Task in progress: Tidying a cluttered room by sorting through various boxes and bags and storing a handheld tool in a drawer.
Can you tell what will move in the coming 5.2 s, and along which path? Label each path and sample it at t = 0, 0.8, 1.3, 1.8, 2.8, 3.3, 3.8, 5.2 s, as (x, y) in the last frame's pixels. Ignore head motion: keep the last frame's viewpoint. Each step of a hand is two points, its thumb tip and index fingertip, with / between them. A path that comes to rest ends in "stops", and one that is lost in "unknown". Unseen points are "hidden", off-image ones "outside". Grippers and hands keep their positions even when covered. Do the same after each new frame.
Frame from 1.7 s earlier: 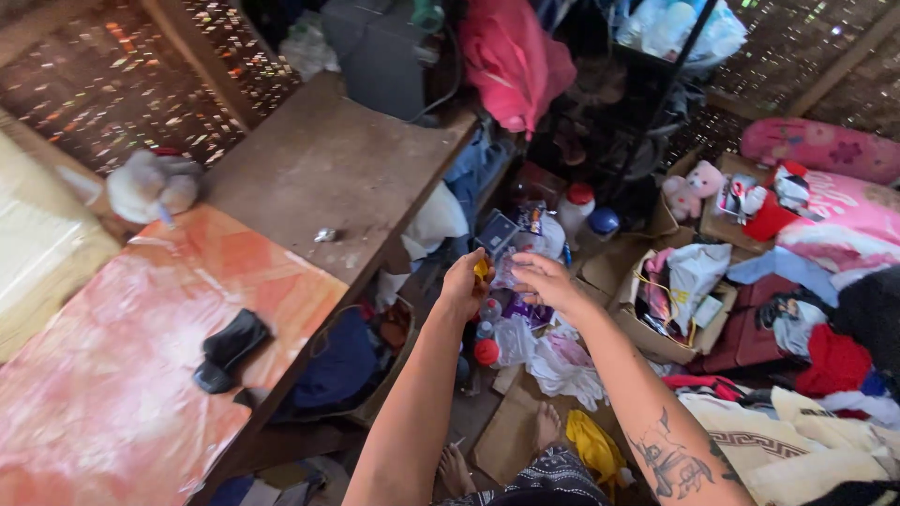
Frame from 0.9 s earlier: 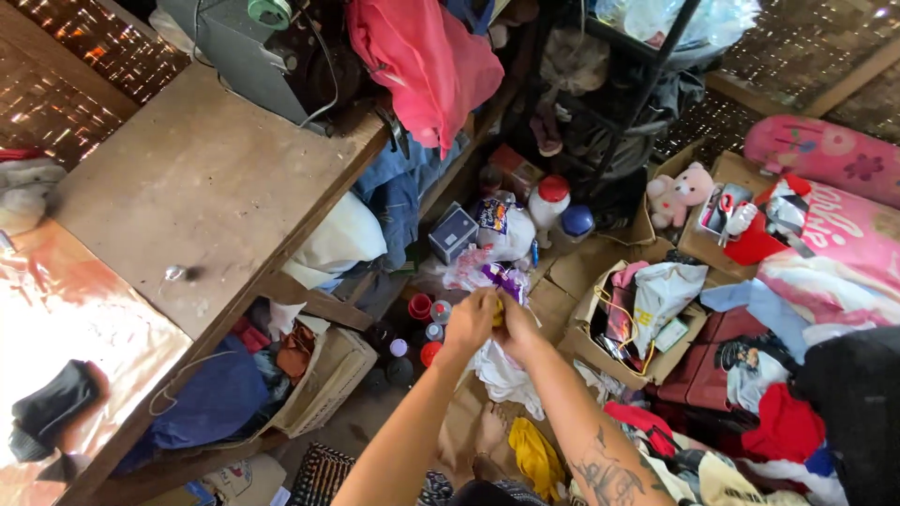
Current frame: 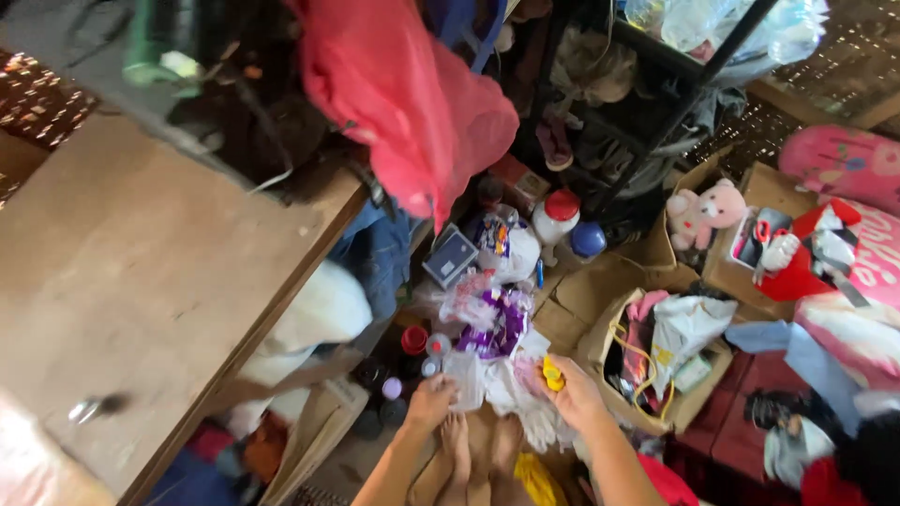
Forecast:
small yellow object: (553, 374) (499, 311) (487, 352) (487, 352) hidden hidden hidden hidden
white plush toy: outside outside outside outside outside outside outside (98, 453)
left hand: (456, 382)/(459, 381) (488, 323)/(487, 324) (474, 348)/(475, 344) (351, 426)/(356, 406) outside outside outside outside/(55, 472)
right hand: (553, 356)/(546, 359) (507, 307)/(504, 313) (522, 337)/(512, 339) (414, 384)/(403, 373) outside outside outside outside

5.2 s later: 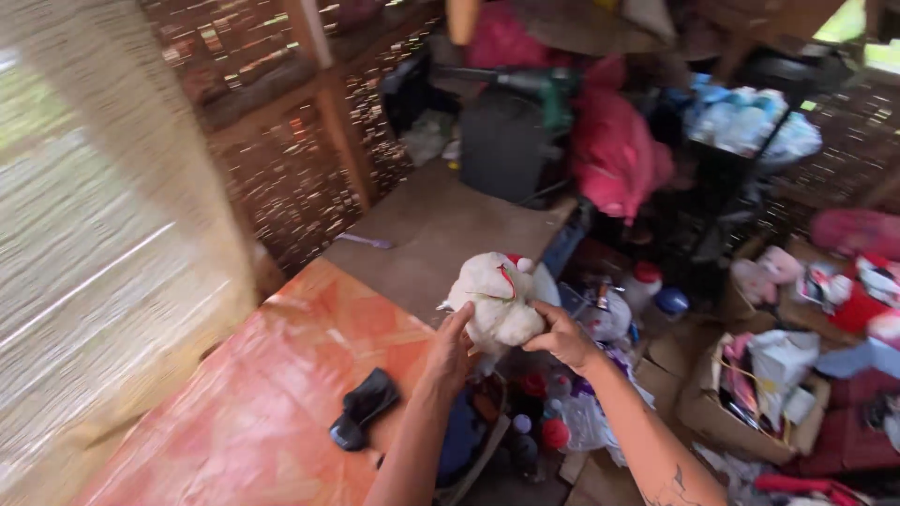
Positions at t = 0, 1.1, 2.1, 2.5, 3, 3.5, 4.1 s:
white plush toy: (495, 299) (798, 351) (822, 252) (813, 224) (774, 244) stops
left hand: (468, 307)/(479, 304) (815, 369)/(771, 330) (807, 251)/(810, 245) (798, 242)/(797, 237) (768, 257)/(765, 253) (743, 244)/(739, 237) (638, 300)/(628, 293)
right hand: (526, 345)/(512, 316) (842, 366)/(829, 368) (832, 248)/(844, 254) (817, 231)/(836, 223) (774, 257)/(780, 251) (770, 247)/(766, 237) (656, 278)/(640, 272)

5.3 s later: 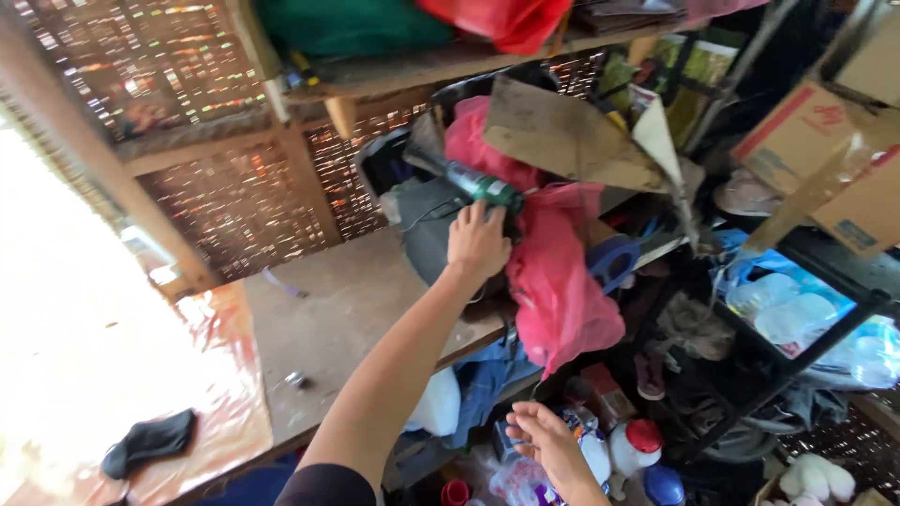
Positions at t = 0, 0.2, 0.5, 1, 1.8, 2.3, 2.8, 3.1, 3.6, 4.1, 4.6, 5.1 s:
green handheld vacuum: (481, 187) (475, 189) (471, 207) (423, 341) (469, 455) (512, 475) (554, 458) (529, 483) outside outside outside outside
left hand: (509, 242)/(505, 209) (498, 238)/(487, 202) (475, 258)/(457, 230) (406, 398)/(410, 366) outside/(477, 482) outside (566, 485)/(566, 480) (539, 503)/outside outside outside outside outside
right hand: (524, 417)/(516, 410) (556, 426)/(548, 418) (557, 429)/(550, 422) (518, 414)/(512, 406) outside/(567, 474) outside/(590, 455) (642, 449)/(626, 416) (605, 444)/(586, 433) (497, 463)/(490, 467) (399, 501)/outside outside outside

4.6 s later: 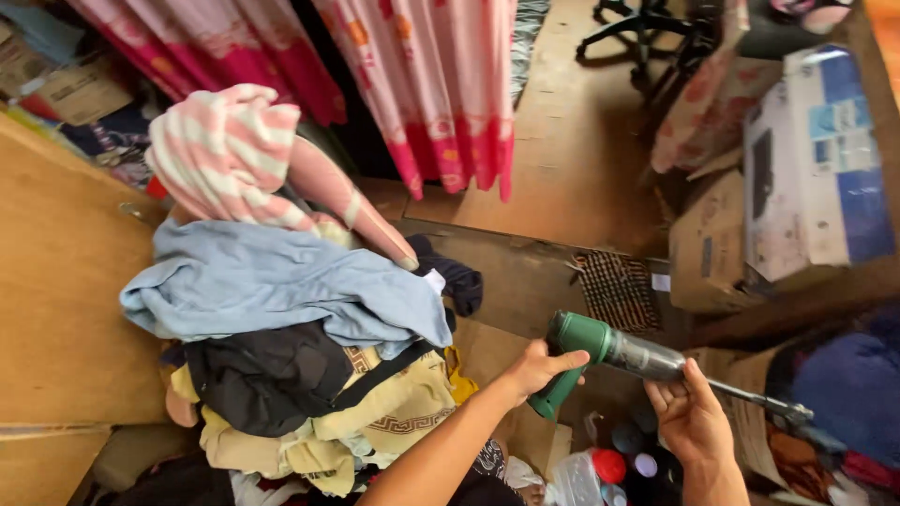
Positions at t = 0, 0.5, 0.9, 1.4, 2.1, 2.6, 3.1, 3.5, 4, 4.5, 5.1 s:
green handheld vacuum: (605, 344) (603, 247) (599, 195) (671, 92) (635, 24) outside outside outside outside outside outside
left hand: (586, 356)/(588, 354) (580, 246)/(579, 253) (579, 186)/(582, 204) (641, 85)/(655, 113) (631, 33)/(619, 44) outside outside outside outside outside outside
right hand: (692, 364)/(676, 360) (699, 261)/(673, 263) (690, 198)/(674, 201) (754, 78)/(736, 85) (698, 1)/(689, 8) outside outside outside outside outside outside

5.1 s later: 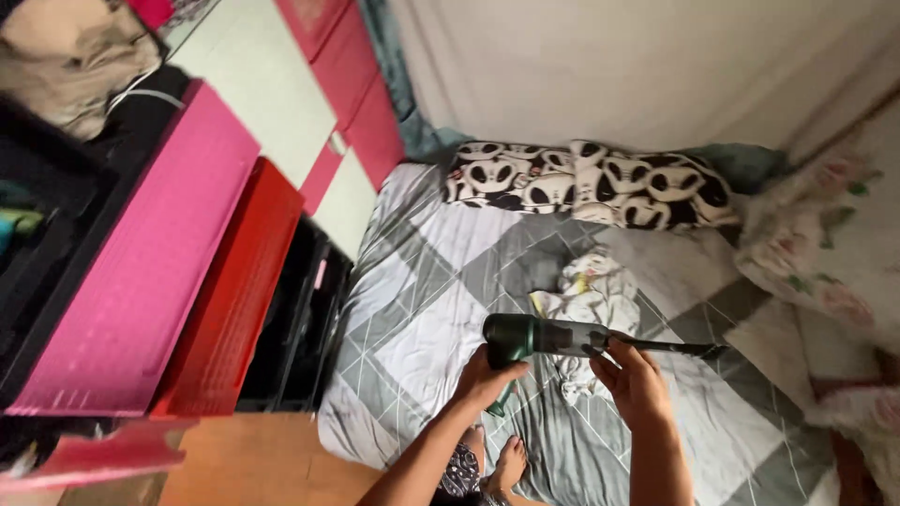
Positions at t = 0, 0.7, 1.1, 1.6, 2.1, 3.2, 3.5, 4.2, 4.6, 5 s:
green handheld vacuum: (533, 337) (429, 282) (393, 265) (375, 270) (338, 305) (267, 288) (259, 289) (257, 294) hidden hidden
left hand: (526, 365)/(509, 360) (425, 301)/(433, 310) (397, 288)/(403, 296) (388, 285)/(391, 287) (354, 324)/(348, 330) (275, 300)/(265, 306) (263, 293)/(249, 296) (264, 302)/(256, 319) (290, 309)/(286, 319) (304, 332)/(302, 331)
right hand: (620, 344)/(612, 338) (485, 245)/(481, 246) (437, 225)/(433, 228) (395, 223)/(393, 228) (353, 260)/(352, 264) (277, 244)/(275, 250) (261, 254)/(255, 255) (275, 258)/(271, 262) (291, 254)/(286, 256) (307, 272)/(304, 282)

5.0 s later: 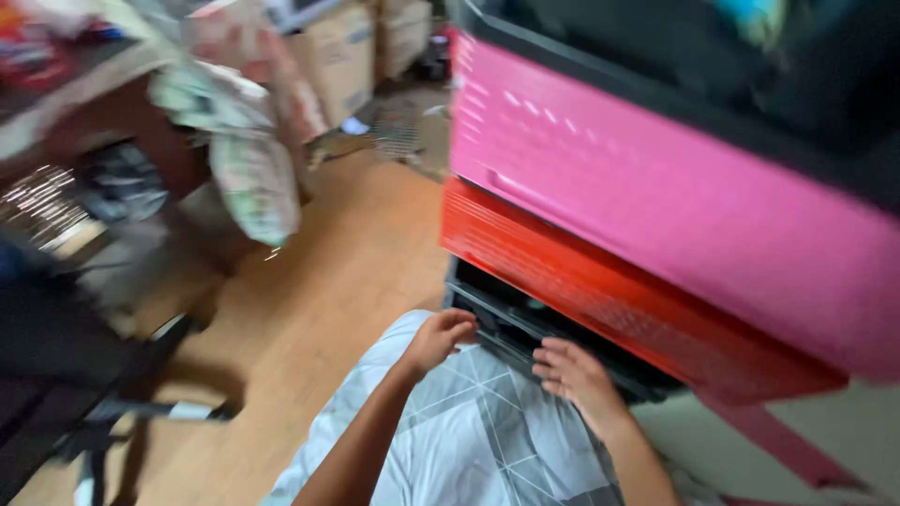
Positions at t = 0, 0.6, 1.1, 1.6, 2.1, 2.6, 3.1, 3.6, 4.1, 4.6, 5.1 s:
left hand: (468, 325)/(475, 321) (158, 382)/(188, 373) outside (34, 72)/(49, 77) outside outside outside outside outside outside outside
right hand: (554, 354)/(544, 344) (278, 321)/(281, 315) (24, 184)/(35, 183) (53, 35)/(66, 42) outside outside outside outside outside outside outside

